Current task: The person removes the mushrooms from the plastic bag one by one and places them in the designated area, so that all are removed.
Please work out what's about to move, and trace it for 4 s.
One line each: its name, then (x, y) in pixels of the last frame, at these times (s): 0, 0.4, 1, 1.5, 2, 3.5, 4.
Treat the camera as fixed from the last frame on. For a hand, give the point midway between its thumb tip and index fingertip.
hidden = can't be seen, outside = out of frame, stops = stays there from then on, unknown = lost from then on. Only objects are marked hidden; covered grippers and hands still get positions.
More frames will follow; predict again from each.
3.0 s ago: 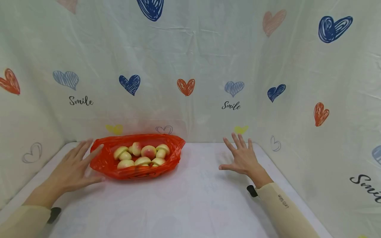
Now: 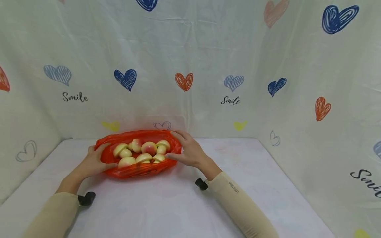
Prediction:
left hand: (109, 156) (114, 157) stops
right hand: (165, 145) (159, 145) (159, 149) (161, 153) (161, 156) stops

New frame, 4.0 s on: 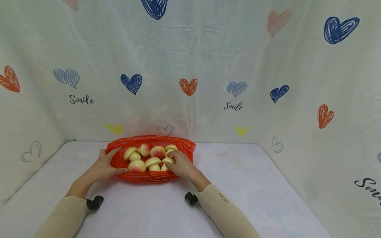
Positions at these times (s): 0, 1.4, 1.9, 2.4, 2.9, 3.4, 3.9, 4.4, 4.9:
cream toy mushroom: (167, 163) (167, 160) (169, 159) (172, 158) (177, 158) (185, 154) (192, 153) (200, 150) (204, 150)
right hand: (164, 161) (163, 155) (164, 155) (166, 154) (173, 153) (181, 150) (188, 149) (196, 146) (200, 147)

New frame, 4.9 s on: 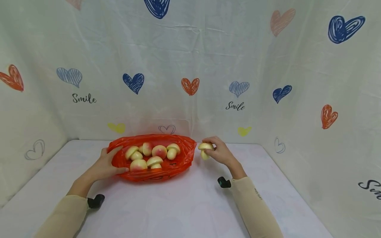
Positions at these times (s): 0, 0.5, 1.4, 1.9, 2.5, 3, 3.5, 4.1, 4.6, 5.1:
cream toy mushroom: (205, 150) (206, 155) (206, 158) (206, 157) (206, 156) stops
right hand: (202, 147) (202, 152) (202, 155) (202, 155) (203, 156) (203, 155) (202, 154) (202, 154) (202, 150) (197, 146)

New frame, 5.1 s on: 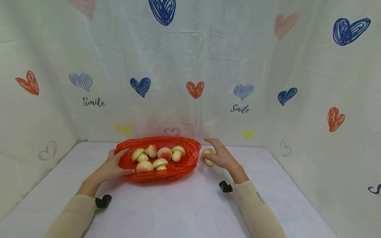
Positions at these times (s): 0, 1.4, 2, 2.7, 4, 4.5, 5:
right hand: (202, 148) (177, 150) (173, 152) (172, 154) (171, 155) (173, 154) (181, 154)

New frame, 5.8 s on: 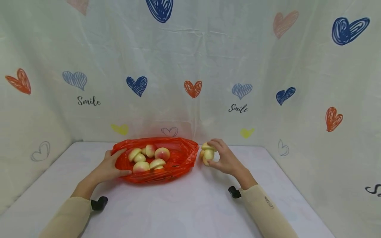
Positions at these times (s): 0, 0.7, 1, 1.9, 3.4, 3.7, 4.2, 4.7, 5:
cream toy mushroom: (208, 151) (220, 153) (221, 155) stops
right hand: (206, 154) (218, 155) (218, 157) (218, 158) (214, 153) (207, 151) (196, 148) (181, 148) (171, 150)

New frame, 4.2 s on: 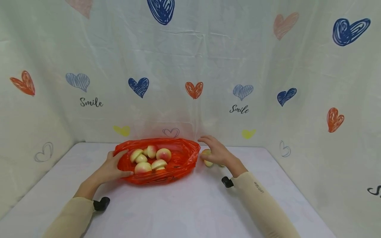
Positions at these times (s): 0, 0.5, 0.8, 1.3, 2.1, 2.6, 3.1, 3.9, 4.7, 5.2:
cream toy mushroom: (159, 165) (159, 165) (159, 165) (159, 165) (159, 165) (158, 165) (157, 165) (158, 162) (163, 156) (173, 152)
right hand: (197, 149) (182, 149) (173, 151) (163, 154) (154, 163) (152, 165) (152, 166) (152, 161) (157, 154) (168, 150)

